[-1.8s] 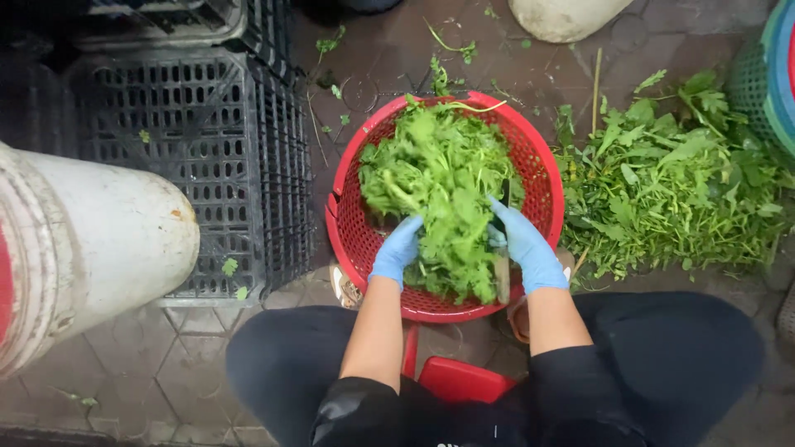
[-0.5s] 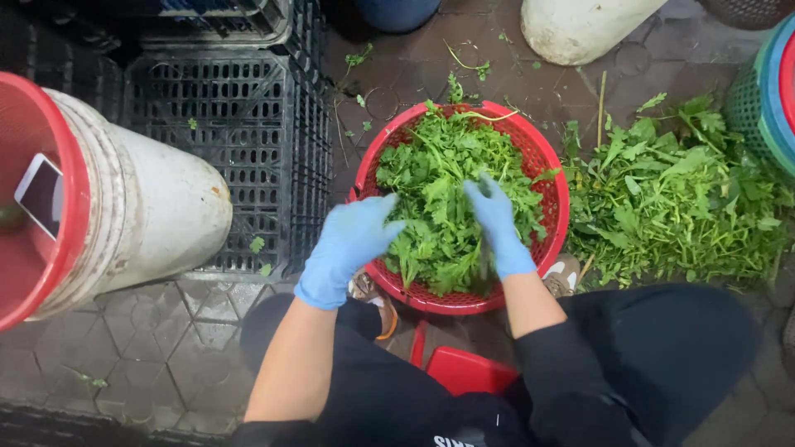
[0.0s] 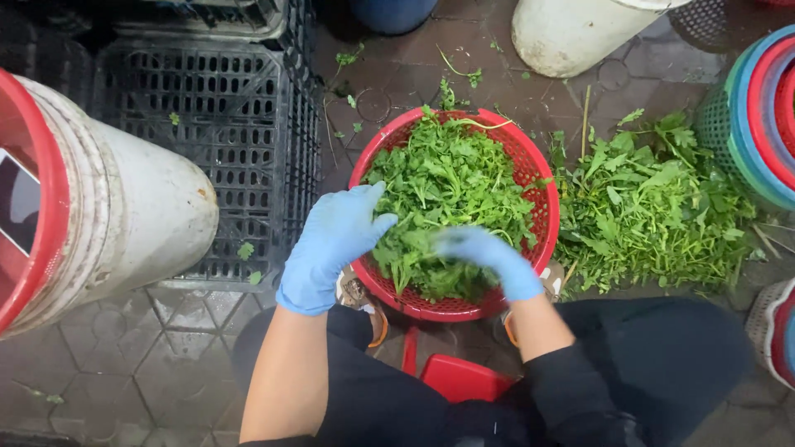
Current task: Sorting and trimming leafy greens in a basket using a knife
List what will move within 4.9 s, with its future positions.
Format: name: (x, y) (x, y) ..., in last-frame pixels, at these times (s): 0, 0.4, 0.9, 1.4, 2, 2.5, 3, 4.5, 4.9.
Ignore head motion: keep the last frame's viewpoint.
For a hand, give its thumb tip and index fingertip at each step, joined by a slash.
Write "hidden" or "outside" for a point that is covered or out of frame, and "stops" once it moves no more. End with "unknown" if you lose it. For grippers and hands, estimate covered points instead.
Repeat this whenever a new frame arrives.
black-bladed knife with wooden handle: (486, 198) (491, 160) (538, 210) (519, 240) (493, 275) (571, 249) hidden (520, 178) (513, 183)
left hand: (391, 217)/(383, 186) (396, 207)/(387, 178) (453, 177)/(451, 160) (490, 226)/(479, 208) (463, 242)/(453, 242) (464, 255)/(458, 246) (440, 217)/(433, 200) (422, 190)/(414, 168) (413, 181)/(406, 161)
right hand: (433, 252)/(434, 241) (478, 156)/(488, 145) (524, 166)/(530, 159) (507, 198)/(512, 196) (471, 241)/(472, 223) (605, 226)/(589, 226) (526, 166)/(533, 161) (505, 178)/(508, 166) (499, 191)/(505, 185)

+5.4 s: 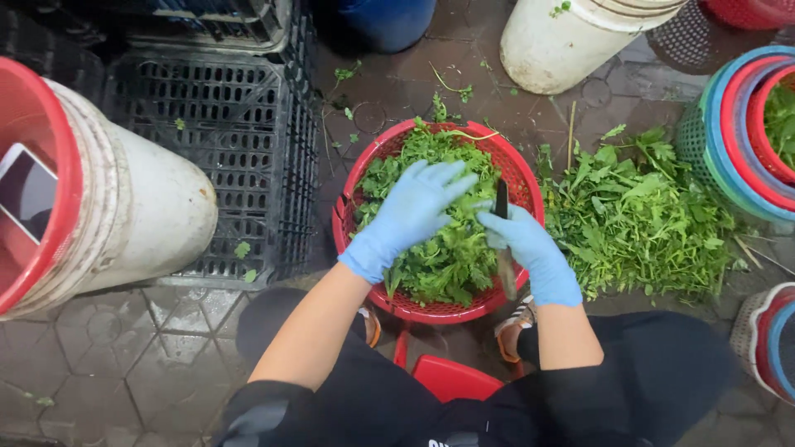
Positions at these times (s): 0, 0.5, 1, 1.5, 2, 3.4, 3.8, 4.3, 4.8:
black-bladed knife with wooden handle: (503, 236) (493, 269) (500, 255) (524, 258) (578, 266) (519, 219) (559, 222) (471, 237) (507, 258)
leafy green sprig: hidden (460, 208) (483, 226) (511, 228) hidden hidden hidden hidden hidden
left hand: (451, 216)/(469, 179) (443, 209)/(440, 203) (481, 217)/(474, 221) (501, 226)/(498, 225) (418, 209)/(410, 193) (472, 221)/(472, 187) (467, 210)/(458, 202) (430, 199)/(424, 175) (465, 234)/(457, 223)
right hand: (477, 217)/(478, 210) (499, 224)/(472, 226) (506, 226)/(504, 211) (544, 222)/(534, 212) (610, 262)/(606, 259) (481, 222)/(488, 210) (531, 218)/(540, 213) (448, 237)/(460, 239) (495, 222)/(496, 228)

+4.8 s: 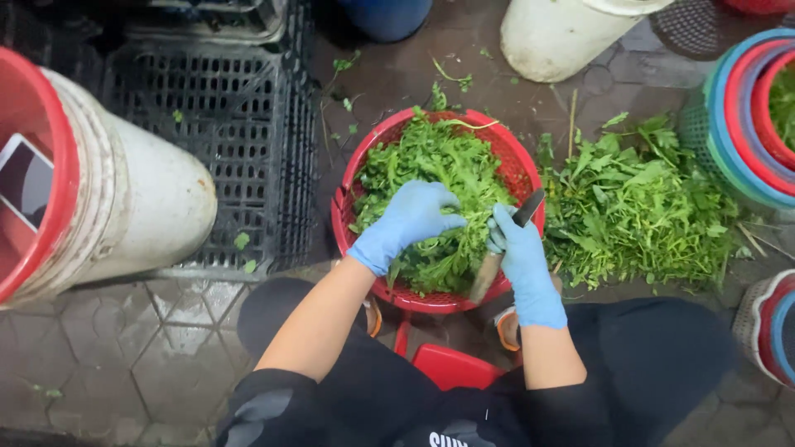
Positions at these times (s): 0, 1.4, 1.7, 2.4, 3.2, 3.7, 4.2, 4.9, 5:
black-bladed knife with wooden handle: (506, 242) (540, 253) (464, 225) (510, 237) (503, 257) (590, 250) (489, 225) (570, 236) (591, 255)
leafy green sprig: hidden hidden hidden (478, 209) (488, 207) (450, 193) hidden hidden hidden
left hand: (463, 218)/(456, 208) (419, 187)/(412, 160) (407, 189)/(400, 160) (476, 222)/(468, 196) (497, 222)/(486, 211) (454, 209)/(445, 179) (419, 190)/(407, 159) stops
right hand: (494, 206)/(494, 213) (550, 214)/(545, 215) (450, 230)/(460, 216) (499, 203)/(497, 199) (507, 215)/(510, 196) (657, 235)/(625, 232) (453, 213)/(463, 213) (594, 200)/(583, 209) (617, 215)/(611, 223)

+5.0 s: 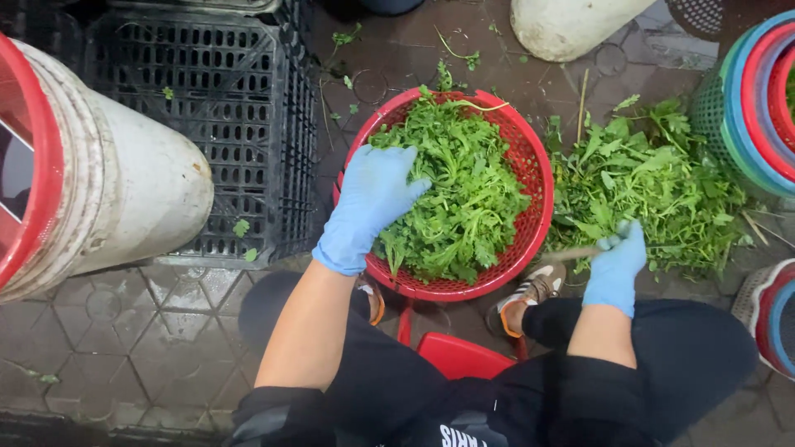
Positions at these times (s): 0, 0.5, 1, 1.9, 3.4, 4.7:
black-bladed knife with wooden handle: (596, 250) (487, 207) (622, 207) (496, 190) (555, 239) (537, 231)
leafy green sprig: hidden hidden hidden hidden (527, 205) (493, 208)
left hand: (426, 183)/(414, 151) (419, 181)/(408, 150) (422, 177)/(409, 144) (422, 173)/(408, 142) (519, 226)/(502, 200) (468, 214)/(470, 202)
right hand: (625, 209)/(618, 217) (453, 197)/(460, 195) (592, 192)/(613, 187) (476, 198)/(483, 189) (588, 202)/(578, 195) (534, 196)/(536, 195)

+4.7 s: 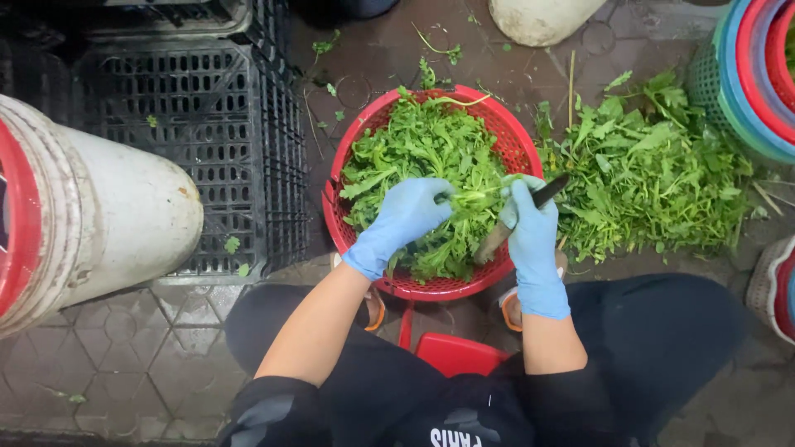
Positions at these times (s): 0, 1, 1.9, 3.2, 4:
black-bladed knife with wooden handle: (519, 217) (522, 219) (522, 247) (509, 179) (574, 203)
left hand: (448, 205)/(451, 193) (468, 205)/(487, 179) (423, 218)/(417, 192) (421, 210)/(415, 187) (423, 199)/(413, 175)
right hand: (513, 182)/(515, 181) (510, 186)/(502, 185) (522, 197)/(519, 199) (489, 179)/(497, 179) (573, 163)/(576, 168)

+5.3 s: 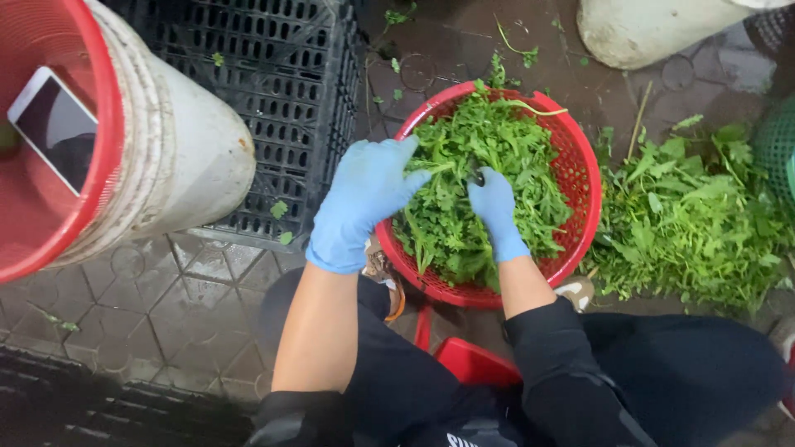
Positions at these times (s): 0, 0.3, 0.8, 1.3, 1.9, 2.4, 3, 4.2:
black-bladed knife with wooden handle: (481, 180) (473, 177) (556, 227) (587, 257) (452, 143) (521, 211) (550, 280) (599, 260)
left hand: (428, 175)/(417, 145) (432, 176)/(422, 143) (451, 177)/(442, 143) (433, 183)/(429, 160) (425, 163)/(417, 136) (481, 191)/(478, 149) (524, 227)/(525, 210) (496, 227)/(491, 181)
right hand: (467, 182)/(473, 178) (457, 182)/(469, 181) (529, 198)/(529, 188) (609, 217)/(599, 212) (436, 145)/(446, 142) (494, 183)/(497, 179) (553, 243)/(549, 228) (643, 229)/(637, 223)

